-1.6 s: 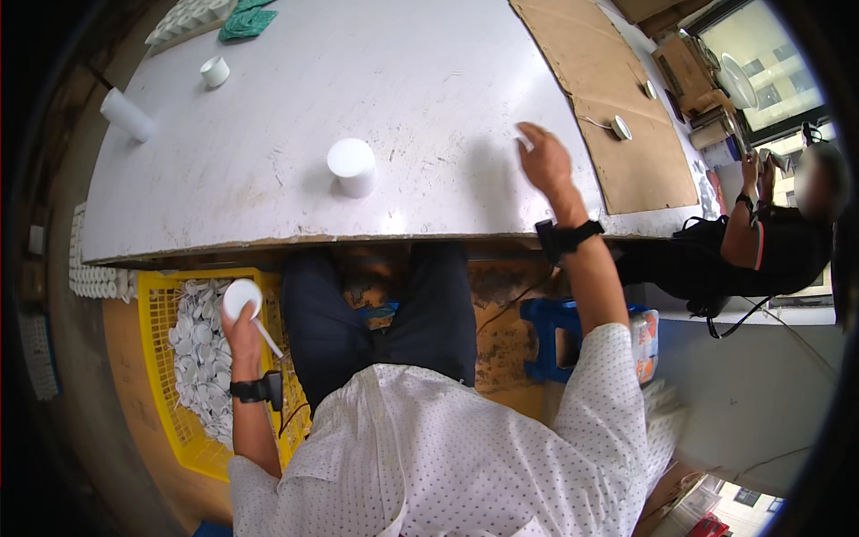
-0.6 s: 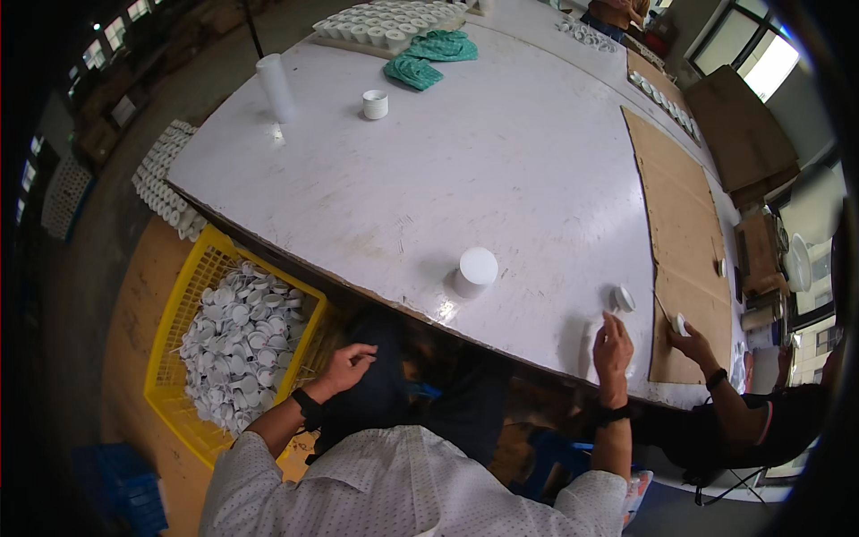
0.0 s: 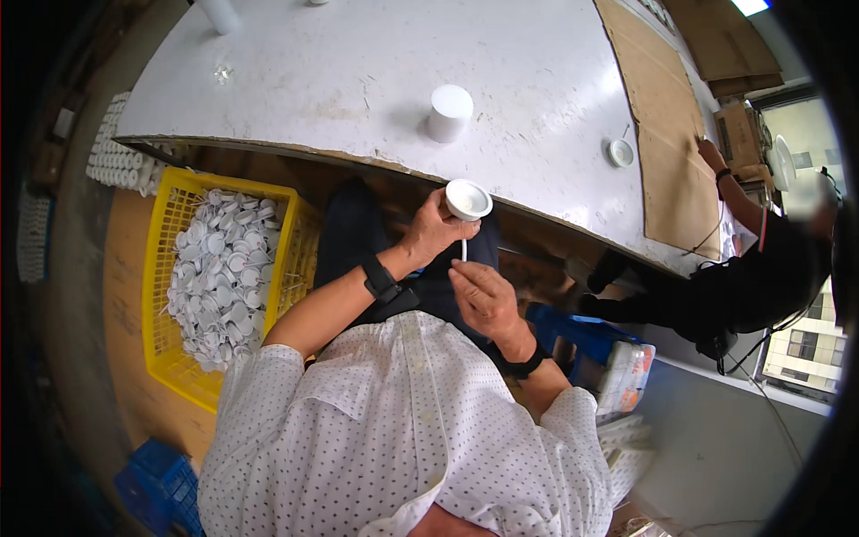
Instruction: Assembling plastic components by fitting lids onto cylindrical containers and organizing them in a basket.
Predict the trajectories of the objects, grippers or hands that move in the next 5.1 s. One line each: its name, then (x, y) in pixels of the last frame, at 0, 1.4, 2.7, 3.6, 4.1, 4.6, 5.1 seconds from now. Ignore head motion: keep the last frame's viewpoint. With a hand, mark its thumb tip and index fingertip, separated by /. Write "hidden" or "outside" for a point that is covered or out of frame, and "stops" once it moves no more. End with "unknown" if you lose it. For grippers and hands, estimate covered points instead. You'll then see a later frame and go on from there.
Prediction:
white round plastic housing with wire: (467, 200) (399, 195) (435, 208) hidden hidden hidden hidden
white round plastic housing with wire: (619, 152) (619, 152) (619, 152) (618, 153) (554, 186) (446, 280) (395, 241)
thin white plastic disc lid: hidden (483, 135) (426, 210) hidden hidden hidden hidden
left hand: (474, 224)/(462, 190) (423, 220)/(403, 176) (430, 200)/(432, 185) (204, 274)/(187, 271) (357, 231)/(358, 213) (433, 295)/(456, 237) (404, 268)/(402, 227)
right hand: (462, 283)/(457, 270) (498, 137)/(490, 144) (431, 209)/(448, 209) (603, 152)/(630, 151) (542, 205)/(566, 167) (461, 298)/(440, 262) (475, 111)/(485, 127)

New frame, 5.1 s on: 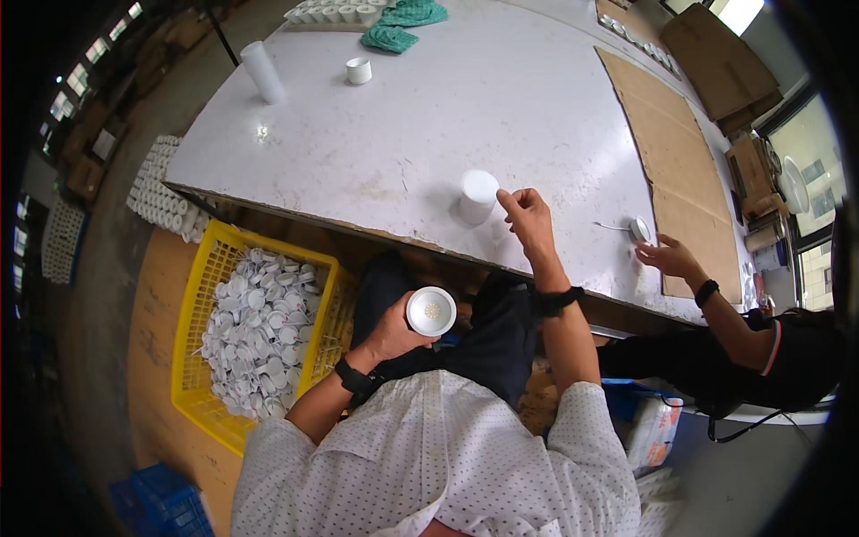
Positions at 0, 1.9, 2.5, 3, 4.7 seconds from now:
white round plastic housing with wire: (431, 311) (455, 284) (344, 281) hidden hidden
white round plastic housing with wire: (640, 230) (640, 230) (640, 230) (633, 207) (391, 292)
thin white plastic disc lid: (481, 185) (453, 283) (341, 280) hidden hidden
left hand: (437, 336)/(436, 299) (452, 293)/(447, 261) (337, 275)/(334, 266) (243, 348)/(225, 344) (418, 309)/(408, 277)
right hand: (500, 192)/(510, 206) (456, 280)/(471, 284) (575, 216)/(589, 214) (623, 206)/(648, 212) (498, 185)/(503, 199)

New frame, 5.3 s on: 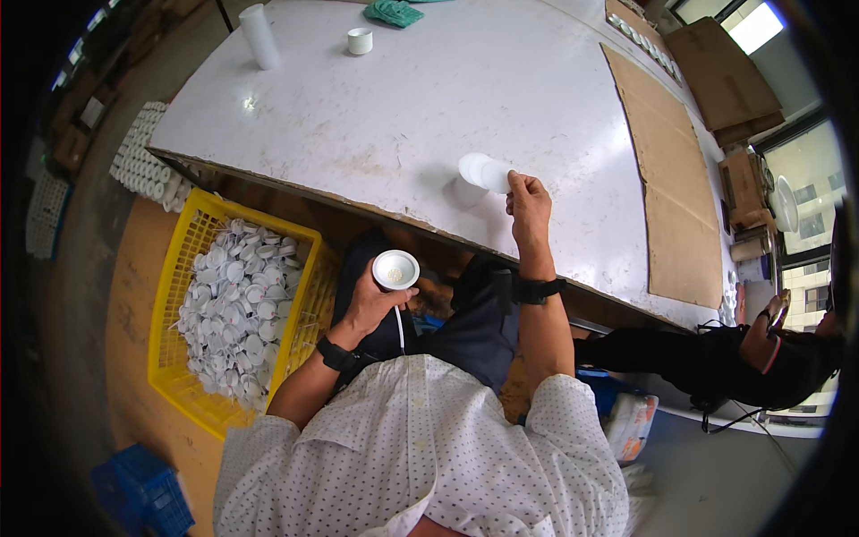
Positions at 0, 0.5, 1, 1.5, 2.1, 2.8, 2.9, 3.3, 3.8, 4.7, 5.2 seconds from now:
white round plastic housing with wire: (395, 270) (429, 250) (438, 256) (430, 260) (419, 266) (280, 266) (262, 277) hidden hidden hidden hidden
thin white plastic disc lid: (497, 176) (494, 220) (436, 254) (427, 259) (416, 265) (281, 265) (262, 275) hidden hidden hidden hidden
left hand: (408, 293)/(399, 259) (438, 276)/(430, 235) (446, 278)/(435, 230) (426, 267)/(422, 237) (410, 252)/(414, 245) (284, 275)/(274, 255) (260, 287)/(252, 272) (231, 323)/(227, 317) (335, 307)/(330, 300) (342, 307)/(332, 296) (322, 392)/(318, 399)
right hand: (513, 172)/(511, 182) (502, 223)/(505, 217) (447, 255)/(453, 253) (431, 261)/(441, 263) (418, 259)/(432, 264) (518, 258)/(521, 263) (536, 261)/(538, 266) (552, 259)/(553, 265) (586, 258)/(589, 260) (595, 257)/(598, 261) (603, 254)/(607, 258)

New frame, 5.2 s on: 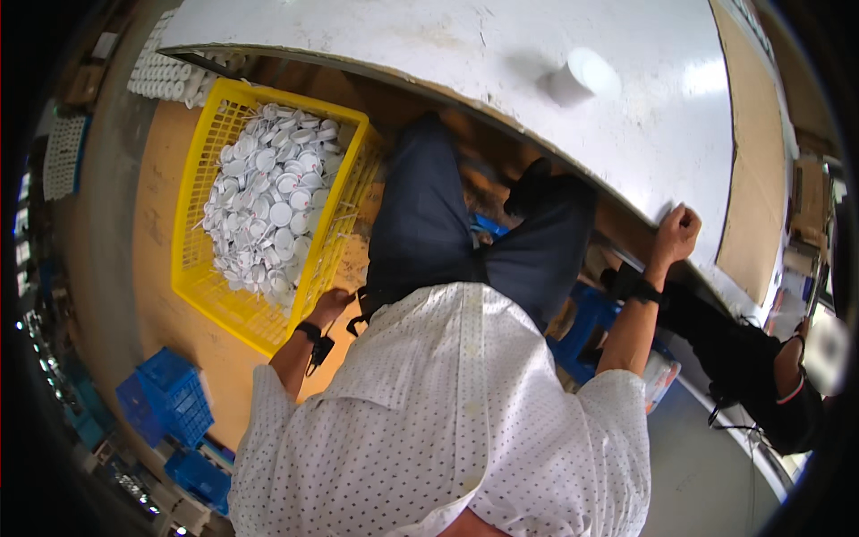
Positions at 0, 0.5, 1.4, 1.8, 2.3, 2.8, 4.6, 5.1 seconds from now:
left hand: (351, 296)/(346, 303) (358, 302)/(355, 303) (365, 308)/(361, 313) (355, 360)/(347, 363) (386, 367)/(380, 366) (396, 373)/(396, 368) (270, 349)/(271, 346) (237, 378)/(239, 375)
right hand: (678, 205)/(681, 210) (647, 181)/(666, 174) (631, 165)/(635, 160) (629, 163)/(633, 160) (626, 162)/(633, 159) (638, 168)/(642, 166) (611, 211)/(633, 194) (524, 380)/(544, 374)

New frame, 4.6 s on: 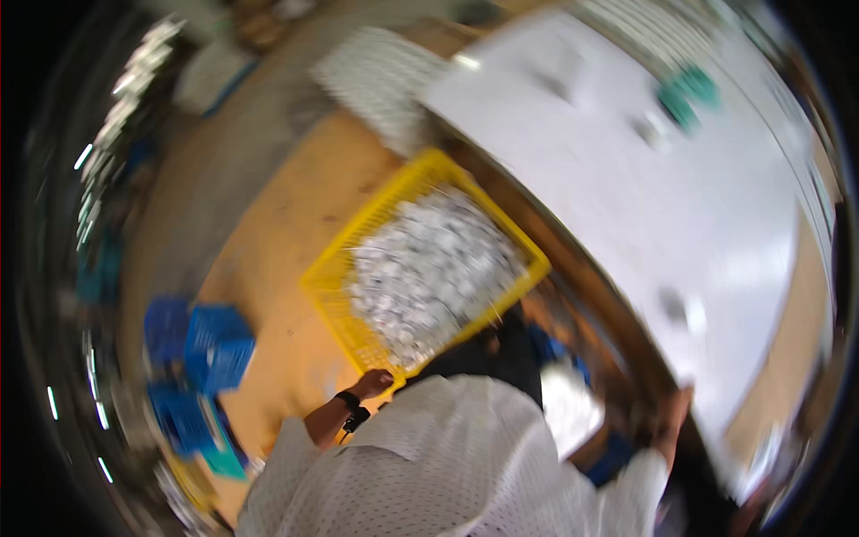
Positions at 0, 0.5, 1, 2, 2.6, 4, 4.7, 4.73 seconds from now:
left hand: (394, 382)/(392, 380) (335, 382)/(337, 381) (357, 330)/(359, 328) (473, 416)/(477, 413) (445, 459)/(451, 453) (405, 508)/(410, 504) (373, 484)/(377, 479) (371, 483)/(374, 478)
right hand: (667, 391)/(685, 383) (558, 482)/(571, 483) (453, 475)/(463, 475) (339, 472)/(339, 472) (317, 393)/(317, 390) (359, 518)/(364, 521) stops

